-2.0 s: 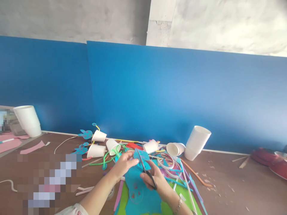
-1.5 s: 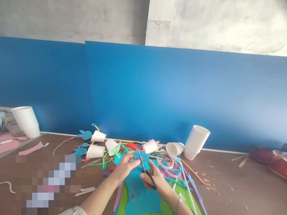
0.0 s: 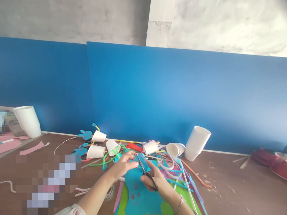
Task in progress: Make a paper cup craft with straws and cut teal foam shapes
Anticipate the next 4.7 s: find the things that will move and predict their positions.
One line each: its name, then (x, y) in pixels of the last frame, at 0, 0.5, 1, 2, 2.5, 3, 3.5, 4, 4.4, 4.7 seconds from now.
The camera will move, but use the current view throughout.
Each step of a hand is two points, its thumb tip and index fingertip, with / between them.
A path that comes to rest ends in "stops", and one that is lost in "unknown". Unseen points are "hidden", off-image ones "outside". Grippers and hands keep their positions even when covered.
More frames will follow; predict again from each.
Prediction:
black-handled scissors: (146, 173) (146, 173) (146, 173) (146, 172) (146, 173) (145, 173) (145, 177) (148, 170) (160, 160) (155, 165)
small teal foam piece: (142, 161) (142, 160) (141, 161) (141, 162) (140, 162) (140, 162) (138, 166) (139, 171) (146, 160) (143, 160)
left hand: (140, 163)/(139, 167) (141, 162)/(141, 168) (140, 162)/(138, 168) (139, 161)/(138, 164) (139, 163)/(137, 165) (138, 164)/(134, 164) (137, 167)/(134, 170) (139, 166)/(136, 170) (145, 177)/(144, 175) (145, 163)/(144, 167)
right hand: (140, 177)/(141, 160) (139, 175)/(141, 159) (140, 175)/(141, 160) (140, 175)/(141, 160) (139, 176)/(140, 161) (139, 177)/(139, 161) (138, 182)/(138, 165) (142, 174)/(142, 163) (152, 161)/(153, 156) (147, 165)/(149, 160)

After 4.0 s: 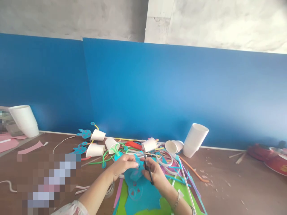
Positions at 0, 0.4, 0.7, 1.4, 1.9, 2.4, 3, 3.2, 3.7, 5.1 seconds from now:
black-handled scissors: (147, 167) (159, 157) (154, 162) (150, 167) (144, 172) stops
small teal foam piece: (138, 168) (145, 157) (142, 157) (138, 153) (136, 153) (136, 153) (136, 153) (136, 153) (136, 153) (138, 152)
left hand: (138, 163)/(136, 167) (144, 173)/(143, 172) (144, 160)/(144, 164) (136, 154)/(137, 157) (135, 153)/(137, 153) (135, 155)/(137, 154) (136, 154)/(138, 153) (136, 155)/(138, 152) (136, 154)/(138, 153) (138, 158)/(137, 165)
right hand: (141, 171)/(141, 161) (151, 158)/(152, 154) (146, 162)/(148, 157) (141, 165)/(142, 163) (136, 172)/(135, 174) (136, 172)/(135, 175) (136, 175)/(134, 176) (136, 174)/(134, 176) stops

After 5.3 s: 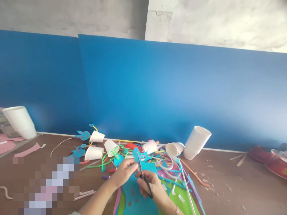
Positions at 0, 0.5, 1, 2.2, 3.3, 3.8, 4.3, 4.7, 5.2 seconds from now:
small teal foam piece: (139, 156) (139, 156) (138, 157) (139, 160) (139, 160) (138, 161) (138, 162) (140, 158) (138, 159)
left hand: (139, 164)/(138, 173) (138, 165)/(137, 173) (138, 166)/(136, 175) (138, 170)/(136, 178) (138, 170)/(134, 178) (136, 171)/(133, 178) (134, 170)/(129, 176) (136, 157)/(133, 162) (139, 158)/(138, 161)
right hand: (135, 179)/(136, 178) (135, 179)/(135, 179) (135, 180)/(135, 180) (135, 181)/(136, 181) (136, 182)/(137, 183) (137, 182)/(139, 185) (137, 182)/(139, 185) (139, 176)/(138, 178) (137, 177)/(140, 175)

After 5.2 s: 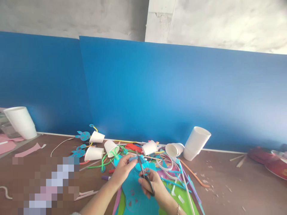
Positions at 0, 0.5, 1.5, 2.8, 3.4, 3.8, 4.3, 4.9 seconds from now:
small teal foam piece: (138, 159) (137, 163) (138, 166) (137, 163) (138, 163) (138, 163) (138, 166) (138, 168)
left hand: (138, 159)/(138, 162) (137, 165)/(134, 167) (139, 162)/(139, 165) (139, 164)/(139, 167) (137, 160)/(134, 167) (137, 160)/(135, 167) (137, 163)/(133, 170) (137, 167)/(134, 173)
right hand: (137, 178)/(140, 176) (138, 180)/(142, 161) (138, 179)/(138, 167) (136, 179)/(137, 169) (137, 177)/(138, 167) (137, 178)/(138, 166) (137, 179)/(138, 168) (137, 182)/(138, 170)

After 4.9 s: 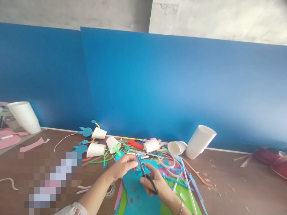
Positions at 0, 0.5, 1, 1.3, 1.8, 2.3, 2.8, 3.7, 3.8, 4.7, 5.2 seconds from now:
black-handled scissors: (146, 174) (146, 172) (152, 165) (146, 172) (152, 165) (151, 168) (145, 173) (147, 172) stops
small teal foam piece: (139, 165) (140, 166) (145, 163) (140, 163) (139, 169) (131, 145) (132, 145) (141, 157) stops
left hand: (139, 164)/(136, 169) (137, 164)/(132, 169) (141, 183)/(137, 188) (138, 159)/(137, 154) (140, 167)/(139, 167) (133, 149)/(130, 151) (132, 149)/(128, 152) (144, 161)/(137, 165) (144, 161)/(137, 165) (144, 162)/(139, 166) (144, 162)/(137, 166)
right hand: (138, 178)/(139, 166) (139, 175)/(142, 174) (144, 165)/(149, 170) (140, 173)/(145, 177) (146, 168)/(148, 170) (143, 168)/(143, 168) (137, 177)/(137, 177) (138, 174)/(143, 176) stops

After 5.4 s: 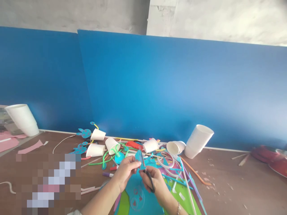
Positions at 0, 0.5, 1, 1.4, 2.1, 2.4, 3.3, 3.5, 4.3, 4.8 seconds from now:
small teal foam piece: (139, 158) (140, 159) (139, 160) (138, 158) (139, 155) (138, 154) (132, 151) (133, 152) (136, 155) (137, 155)
left hand: (142, 162)/(136, 166) (142, 163)/(137, 166) (141, 164)/(137, 165) (138, 164)/(133, 163) (129, 158)/(137, 150) (139, 170)/(142, 157) (135, 150)/(134, 157) (136, 151)/(135, 158) (139, 154)/(136, 161) (139, 154)/(136, 160)

